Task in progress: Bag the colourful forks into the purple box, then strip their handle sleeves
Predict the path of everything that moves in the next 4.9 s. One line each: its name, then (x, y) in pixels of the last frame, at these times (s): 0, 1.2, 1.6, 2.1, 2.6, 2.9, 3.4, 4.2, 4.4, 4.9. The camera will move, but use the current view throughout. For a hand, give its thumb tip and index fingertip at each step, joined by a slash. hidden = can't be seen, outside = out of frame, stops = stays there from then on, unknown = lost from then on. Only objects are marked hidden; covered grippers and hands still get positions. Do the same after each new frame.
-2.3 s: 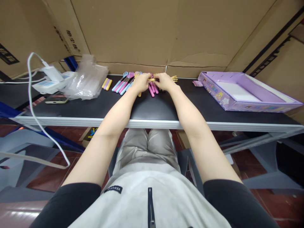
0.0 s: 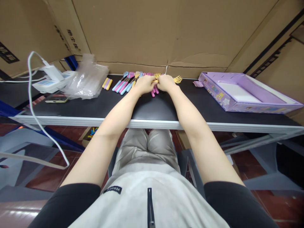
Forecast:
yellow handle sleeve: (154, 82) (154, 82) (153, 82) (152, 82) (149, 82) (148, 82) (149, 82) (152, 83) (153, 83) (151, 80)
left hand: (155, 83)/(155, 85) (155, 83)/(153, 87) (152, 83)/(153, 84) (156, 83)/(150, 86) (153, 83)/(146, 86) (152, 84)/(150, 87) (150, 83)/(151, 85) (154, 85)/(155, 85) stops
right hand: (157, 83)/(156, 84) (155, 82)/(156, 84) (156, 83)/(156, 87) (157, 80)/(156, 82) (163, 80)/(162, 80) (163, 82)/(162, 82) (163, 83)/(163, 82) (156, 85)/(156, 86) (156, 82)/(156, 84) (158, 81)/(158, 81)

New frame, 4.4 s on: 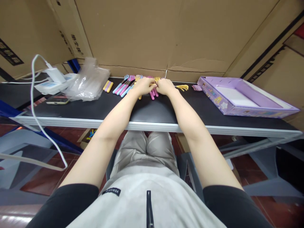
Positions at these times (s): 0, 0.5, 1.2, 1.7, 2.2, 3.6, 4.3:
yellow-headed metal fork: (171, 86) (171, 84) (171, 85) (172, 83) (174, 85) (170, 89) (185, 84)
right hand: (156, 85)/(155, 87) (157, 84)/(158, 84) (160, 85)/(160, 86) (161, 84)/(161, 85) (162, 85)/(162, 85) (152, 86)/(152, 92) (169, 81)/(170, 82)

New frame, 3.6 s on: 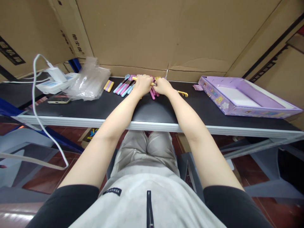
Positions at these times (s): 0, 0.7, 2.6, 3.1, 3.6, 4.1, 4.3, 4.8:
yellow-headed metal fork: (171, 89) (186, 84) (161, 85) stops
yellow handle sleeve: (150, 83) hidden (143, 86) (143, 86) (142, 82) (121, 72) (114, 81) (112, 84)
right hand: (153, 86)/(153, 92) (170, 81)/(171, 82) (159, 81)/(153, 80) (160, 92)/(153, 91) (160, 89)/(155, 90) stops

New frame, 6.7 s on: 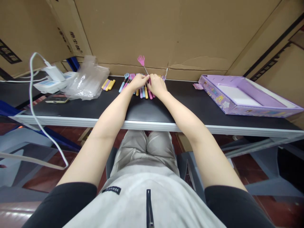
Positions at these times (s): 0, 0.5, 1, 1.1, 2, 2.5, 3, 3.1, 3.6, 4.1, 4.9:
pink-headed metal fork: (146, 71) (142, 64) (164, 80) (165, 82) (168, 80) (169, 80) (170, 81) (170, 82) (170, 82) (170, 80) (170, 85)
pink handle sleeve: (151, 84) (146, 81) (152, 82) (153, 83) (156, 81) (156, 81) (157, 82) (157, 83) (156, 83) (154, 84) (153, 84)
left hand: (150, 75)/(147, 81) (144, 76)/(146, 78) (151, 82)/(153, 84) (152, 84)/(154, 84) (157, 82)/(157, 85) (157, 81)/(155, 84) (157, 82)/(154, 84) (156, 83)/(154, 84) (155, 84)/(155, 85) (162, 84)/(150, 89) (153, 87)/(151, 88)
right hand: (151, 81)/(148, 79) (147, 83)/(143, 75) (154, 83)/(151, 81) (156, 84)/(153, 83) (159, 80)/(158, 80) (160, 80)/(159, 81) (161, 82)/(161, 82) (161, 83)/(162, 83) (158, 83)/(158, 83) (159, 81)/(158, 80) (156, 85)/(156, 85)

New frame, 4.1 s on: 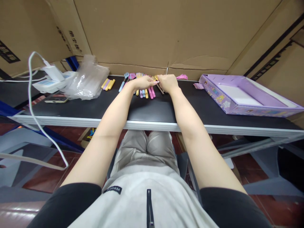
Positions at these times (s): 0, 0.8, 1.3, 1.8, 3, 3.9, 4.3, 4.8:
pink-headed metal fork: (170, 80) (170, 84) (173, 81) (175, 80) (176, 83) (177, 83) (177, 83) (194, 88)
pink handle sleeve: (154, 83) (153, 84) (156, 83) (158, 82) (157, 84) (156, 84) (155, 84) (128, 81)
left hand: (162, 83)/(151, 88) (153, 87)/(151, 88) (158, 85)/(158, 86) (161, 84)/(158, 87) (160, 84)/(155, 88) (160, 85)/(153, 89) (162, 84)/(153, 89) (133, 79)/(130, 84)
right hand: (159, 80)/(158, 80) (156, 85)/(157, 84) (158, 83)/(159, 83) (162, 83)/(162, 83) (168, 83)/(166, 83) (170, 83)/(168, 84) (171, 83)/(169, 83) (186, 82)/(185, 83)

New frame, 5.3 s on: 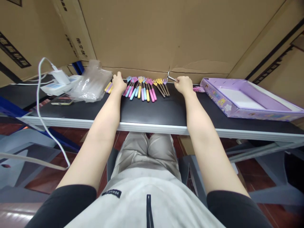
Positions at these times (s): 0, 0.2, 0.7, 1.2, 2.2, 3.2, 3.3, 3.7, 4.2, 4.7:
pink-headed metal fork: (183, 84) (183, 83) (181, 86) (183, 81) (163, 75) (159, 90) stops
left hand: (126, 84)/(123, 76) (128, 88)/(122, 83) (130, 87)/(129, 83) (142, 87)/(144, 89) (151, 90)/(146, 92) (145, 89)/(147, 85) (145, 90)/(147, 86) (145, 90)/(147, 87) (154, 95)/(155, 93) (154, 94)/(155, 93)
right hand: (176, 82)/(175, 84) (175, 82)/(174, 84) (168, 88)/(171, 86) (173, 73)/(176, 79) (153, 62)/(154, 78) (161, 89)/(155, 88) (160, 88)/(156, 88) (160, 91)/(156, 87) (157, 88)/(156, 86) (157, 88)/(158, 85)

